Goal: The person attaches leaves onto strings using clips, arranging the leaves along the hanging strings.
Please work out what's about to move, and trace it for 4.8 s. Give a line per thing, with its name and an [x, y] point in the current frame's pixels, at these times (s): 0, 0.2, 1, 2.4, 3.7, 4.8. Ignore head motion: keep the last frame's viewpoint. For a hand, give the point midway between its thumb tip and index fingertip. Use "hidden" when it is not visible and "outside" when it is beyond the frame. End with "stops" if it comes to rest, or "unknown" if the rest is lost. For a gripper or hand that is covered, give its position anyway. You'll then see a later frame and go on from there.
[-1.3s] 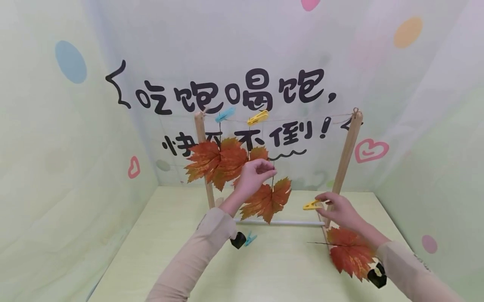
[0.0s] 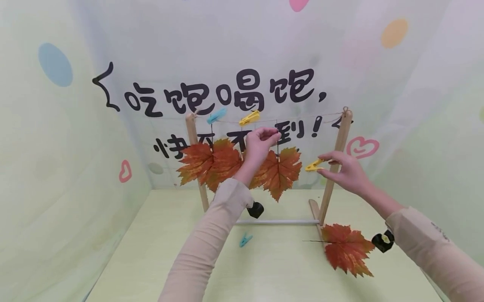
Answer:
yellow clothespin: [314, 166] [312, 160] [294, 116] [284, 113] [283, 117] [283, 117]
left hand: [271, 133] [271, 131] [272, 128] [270, 128] [268, 130] [280, 154]
right hand: [309, 165] [309, 160] [293, 113] [282, 108] [289, 115] [321, 164]

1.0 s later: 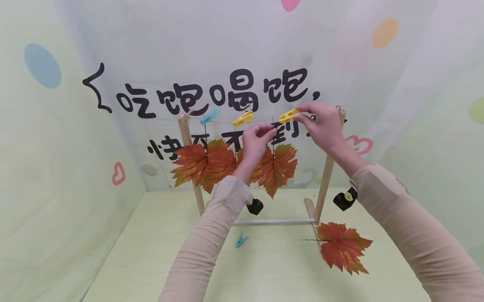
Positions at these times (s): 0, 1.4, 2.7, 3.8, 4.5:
yellow clothespin: [288, 116] [278, 113] [277, 117] stops
left hand: [266, 129] [264, 128] [262, 130] [274, 154] [288, 184]
right hand: [286, 113] [275, 108] [283, 115] [315, 164] [331, 194]

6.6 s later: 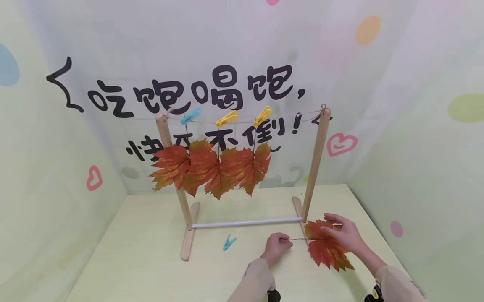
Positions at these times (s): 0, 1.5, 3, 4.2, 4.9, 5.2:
red-orange maple leaf: [328, 245] [295, 243] [234, 230] [190, 241] [188, 247] [190, 246]
blue clothespin: [228, 242] [228, 242] [228, 242] [228, 242] [231, 246] [239, 255]
left hand: [283, 241] [263, 210] [224, 197] [177, 209] [174, 215] [178, 213]
right hand: [313, 220] [305, 218] [269, 226] [227, 242] [231, 247] [238, 256]

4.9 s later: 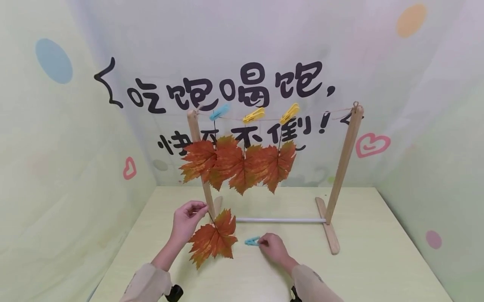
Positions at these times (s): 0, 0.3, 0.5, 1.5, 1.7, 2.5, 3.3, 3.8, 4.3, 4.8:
red-orange maple leaf: [214, 237] [216, 236] [216, 237] [231, 228] [237, 226] [269, 227] [285, 221] [300, 214] [301, 217] [304, 212]
blue clothespin: [253, 242] [260, 251] [264, 256] [266, 256] [270, 249] [302, 220] [321, 198] [327, 180] [331, 170] [336, 160]
left hand: [200, 207] [203, 205] [204, 206] [224, 196] [231, 197] [260, 194] [274, 191] [279, 181] [291, 174] [297, 168]
right hand: [251, 242] [258, 252] [262, 256] [263, 253] [267, 248] [297, 220] [316, 198] [324, 181] [328, 170] [333, 161]

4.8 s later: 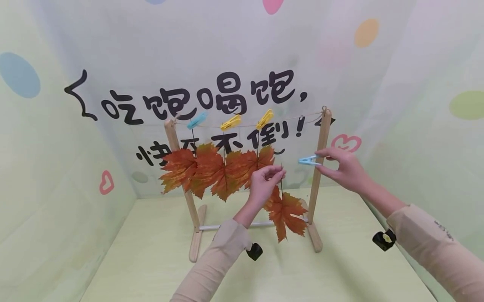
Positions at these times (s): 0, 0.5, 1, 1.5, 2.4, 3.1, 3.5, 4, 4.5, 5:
red-orange maple leaf: [284, 212] [283, 200] [284, 185] [290, 178] [292, 169] [289, 165] [287, 164] [285, 159] [283, 165] [281, 168]
blue clothespin: [308, 160] [310, 150] [308, 134] [309, 122] [305, 113] [300, 114] [297, 115] stops
left hand: [275, 170] [280, 161] [281, 144] [283, 134] [284, 126] [283, 124] [283, 125] [282, 124] [281, 127] [276, 134]
right hand: [307, 162] [310, 150] [309, 134] [307, 121] [304, 111] [299, 110] [295, 110] [291, 111] [293, 111] [300, 117]

